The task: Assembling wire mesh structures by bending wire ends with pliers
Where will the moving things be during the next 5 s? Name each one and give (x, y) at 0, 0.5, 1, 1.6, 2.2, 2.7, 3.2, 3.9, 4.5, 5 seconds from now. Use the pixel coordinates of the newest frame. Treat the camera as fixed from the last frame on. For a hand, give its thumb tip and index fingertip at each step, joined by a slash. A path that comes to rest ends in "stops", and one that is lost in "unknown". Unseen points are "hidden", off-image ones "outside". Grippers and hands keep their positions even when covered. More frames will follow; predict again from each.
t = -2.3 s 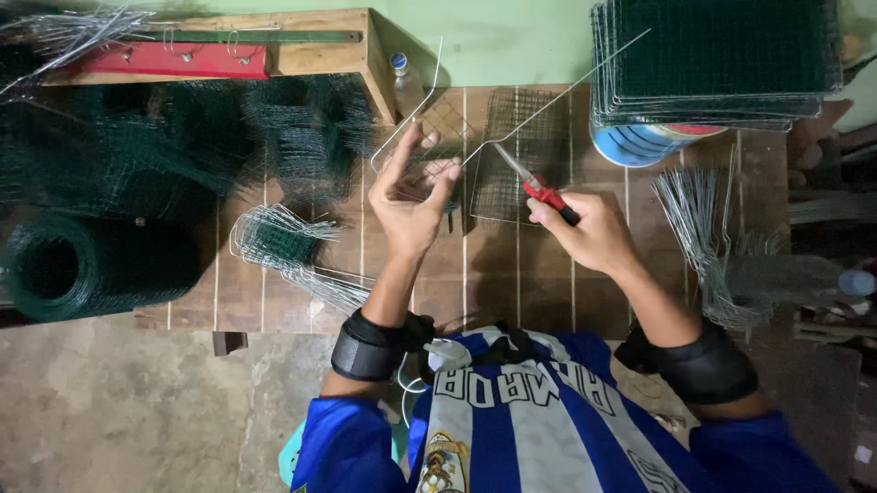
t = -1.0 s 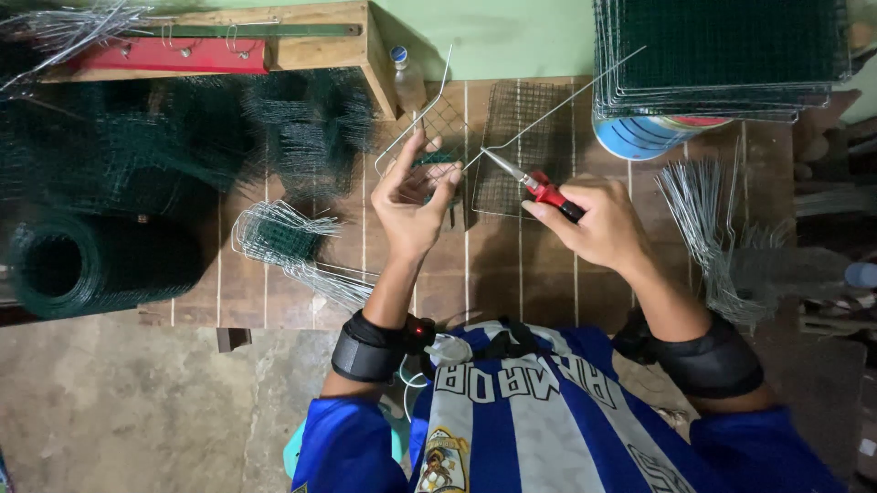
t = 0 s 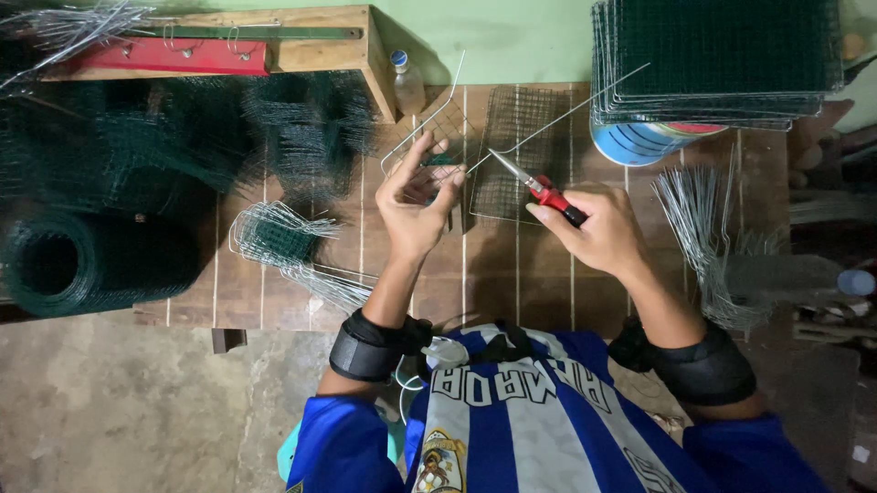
red-handled needle-nose pliers: (539, 189) (555, 189) (589, 204) (623, 199) (612, 193) (602, 207) (600, 211) (592, 207) stops
bent wire frame with mesh piece: (452, 144) (471, 139) (530, 145) (539, 136) (534, 143) (535, 163) (530, 165) (523, 162) (529, 166) (529, 166)
left hand: (454, 179)/(428, 131) (471, 171)/(452, 122) (510, 174)/(525, 143) (528, 173)/(522, 104) (526, 185)/(527, 116) (526, 201)/(534, 132) (520, 202)/(529, 135) (518, 191)/(524, 144) (523, 188)/(530, 153) (522, 189)/(531, 162)
right hand: (537, 210)/(553, 219) (551, 211)/(567, 217) (581, 222)/(581, 222) (607, 227)/(614, 210) (595, 226)/(615, 200) (595, 237)/(611, 210) (590, 234)/(605, 213) (587, 228)/(594, 218) (586, 228)/(599, 219) (582, 229)/(605, 221)

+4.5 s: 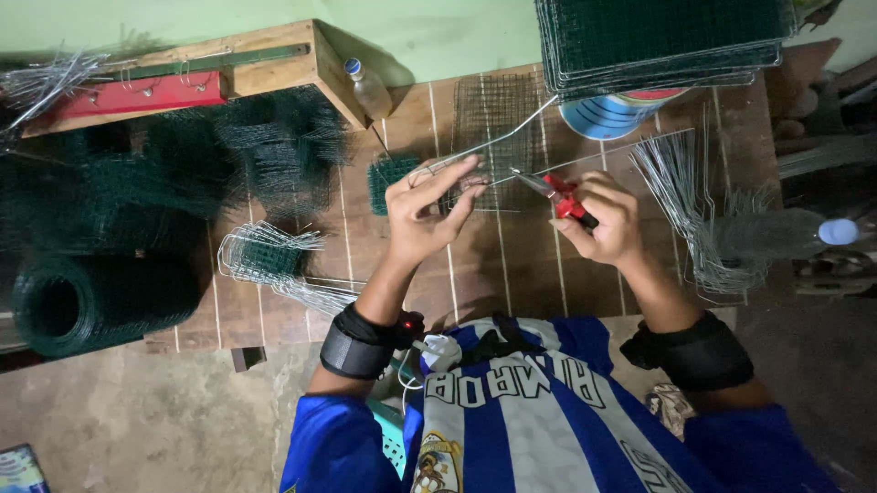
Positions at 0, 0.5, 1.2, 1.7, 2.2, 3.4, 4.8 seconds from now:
red-handled needle-nose pliers: (556, 194) (556, 193) (564, 191) (566, 190) (557, 181) (530, 177) (522, 199)
bent wire frame with mesh piece: (482, 164) (482, 164) (467, 149) (476, 161) (456, 143) (436, 134) (446, 131)
left hand: (476, 188)/(472, 154) (475, 190)/(474, 163) (465, 187)/(442, 127) (468, 200)/(460, 139) (458, 182)/(430, 126) (452, 178)/(408, 124) (457, 183)/(440, 133)
right hand: (553, 218)/(567, 208) (549, 220)/(572, 209) (548, 219)/(567, 196) (543, 209)/(582, 196) (544, 208)/(567, 190) (535, 196)/(522, 202) (515, 219)/(524, 209)

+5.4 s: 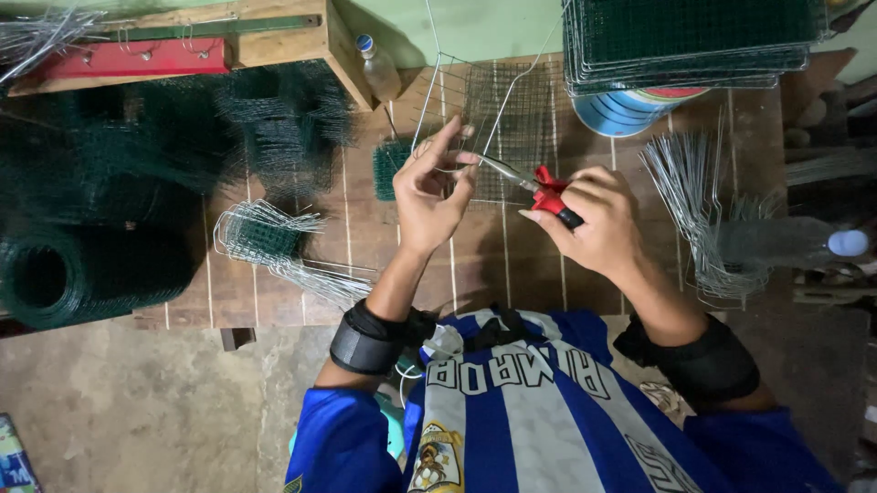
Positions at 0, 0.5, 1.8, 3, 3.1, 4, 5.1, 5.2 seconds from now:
bent wire frame with mesh piece: (463, 116) (462, 117) (467, 125) (486, 136) (471, 132) (515, 162) (503, 137) (503, 135)
left hand: (470, 172)/(457, 118) (470, 172)/(456, 120) (469, 174)/(464, 129) (469, 192)/(483, 145) (468, 182)/(466, 133) (492, 225)/(504, 160) (491, 194)/(494, 152) (490, 193)/(494, 150)
right hand: (529, 215)/(552, 202) (528, 216)/(539, 213) (528, 221)/(520, 221) (532, 229)/(531, 226) (531, 229)/(533, 221) (529, 230)/(552, 204) (529, 230)/(554, 216) (531, 227)/(551, 216)

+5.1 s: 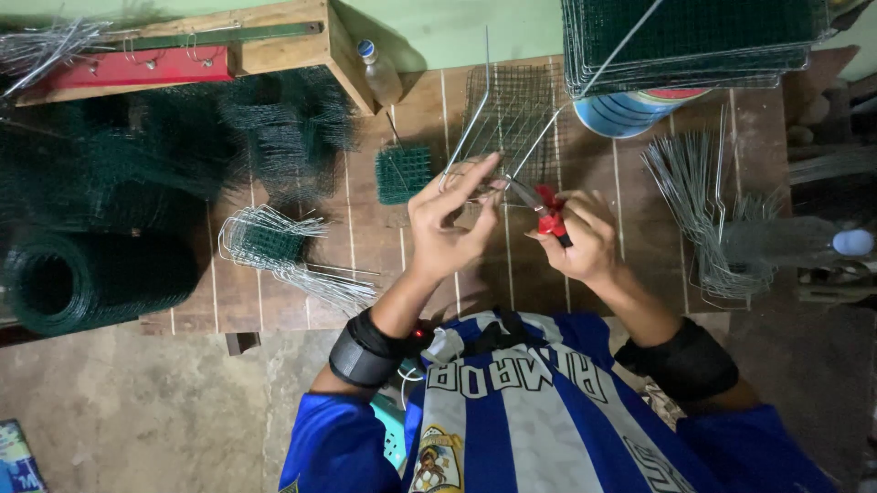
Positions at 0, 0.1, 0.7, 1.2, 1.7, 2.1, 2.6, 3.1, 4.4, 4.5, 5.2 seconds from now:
red-handled needle-nose pliers: (544, 208) (544, 208) (551, 206) (549, 211) (551, 224) (539, 215) (529, 204) (528, 215) (530, 227) stops
bent wire frame with mesh piece: (502, 140) (502, 138) (514, 158) (532, 181) (530, 180) (507, 164) (444, 151) (443, 151) (463, 141) (463, 142) (469, 146)
left hand: (490, 196)/(493, 155) (489, 196)/(492, 153) (492, 223)/(498, 158) (497, 236)/(518, 176) (501, 231)/(520, 177) (481, 221)/(496, 163) (448, 195)/(441, 151) (445, 192)/(423, 153) (454, 180)/(420, 135) (456, 185)/(422, 135) (464, 193)/(424, 139)
right hand: (529, 232)/(554, 218) (531, 229)/(551, 218) (535, 232)/(558, 207) (531, 229)/(560, 199) (532, 246)/(555, 220) (523, 235)/(548, 214) (527, 224)/(539, 212) (534, 234)/(542, 221) (483, 180)/(480, 168) (485, 181)/(482, 173) (486, 191)/(484, 181)

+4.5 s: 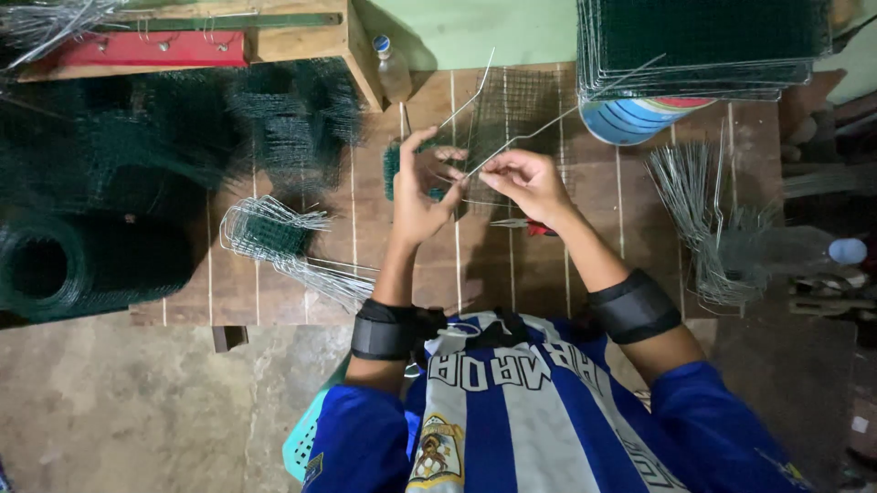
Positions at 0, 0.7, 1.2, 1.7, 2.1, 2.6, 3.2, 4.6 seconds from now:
left hand: (462, 182)/(432, 130) (469, 191)/(432, 134) (474, 189)/(435, 134) (478, 188)/(441, 139) (475, 190)/(445, 141) (469, 184)/(428, 132) (481, 189)/(442, 136) (478, 182)/(467, 162)
right hand: (488, 180)/(486, 172) (490, 190)/(488, 179) (488, 181)/(486, 172) (487, 171)/(487, 170) (489, 172)/(486, 167) (503, 167)/(488, 163) stops

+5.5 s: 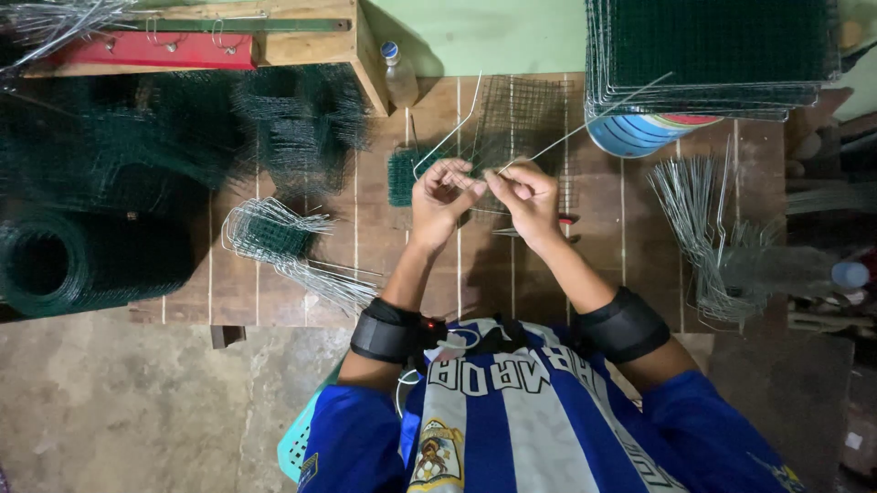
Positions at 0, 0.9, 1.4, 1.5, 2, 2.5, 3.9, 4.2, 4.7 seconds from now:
bent wire frame with mesh piece: (473, 157) (480, 157) (486, 162) (485, 162) (478, 159) (491, 161) (509, 169) (509, 170) (515, 175)
left hand: (480, 190)/(469, 168) (488, 190)/(480, 160) (493, 191)/(486, 167) (492, 190)/(484, 165) (484, 190)/(476, 164) (496, 193)/(494, 168) (478, 166)/(473, 145) (480, 166)/(474, 159) (471, 167)/(475, 165)
right hand: (489, 178)/(490, 180) (508, 180)/(504, 177) (506, 174)/(504, 171) (506, 173)/(504, 174) (519, 174)/(510, 169) (522, 173)/(518, 169) (541, 177)/(541, 171) (546, 172)/(543, 170) (555, 163)/(557, 161)

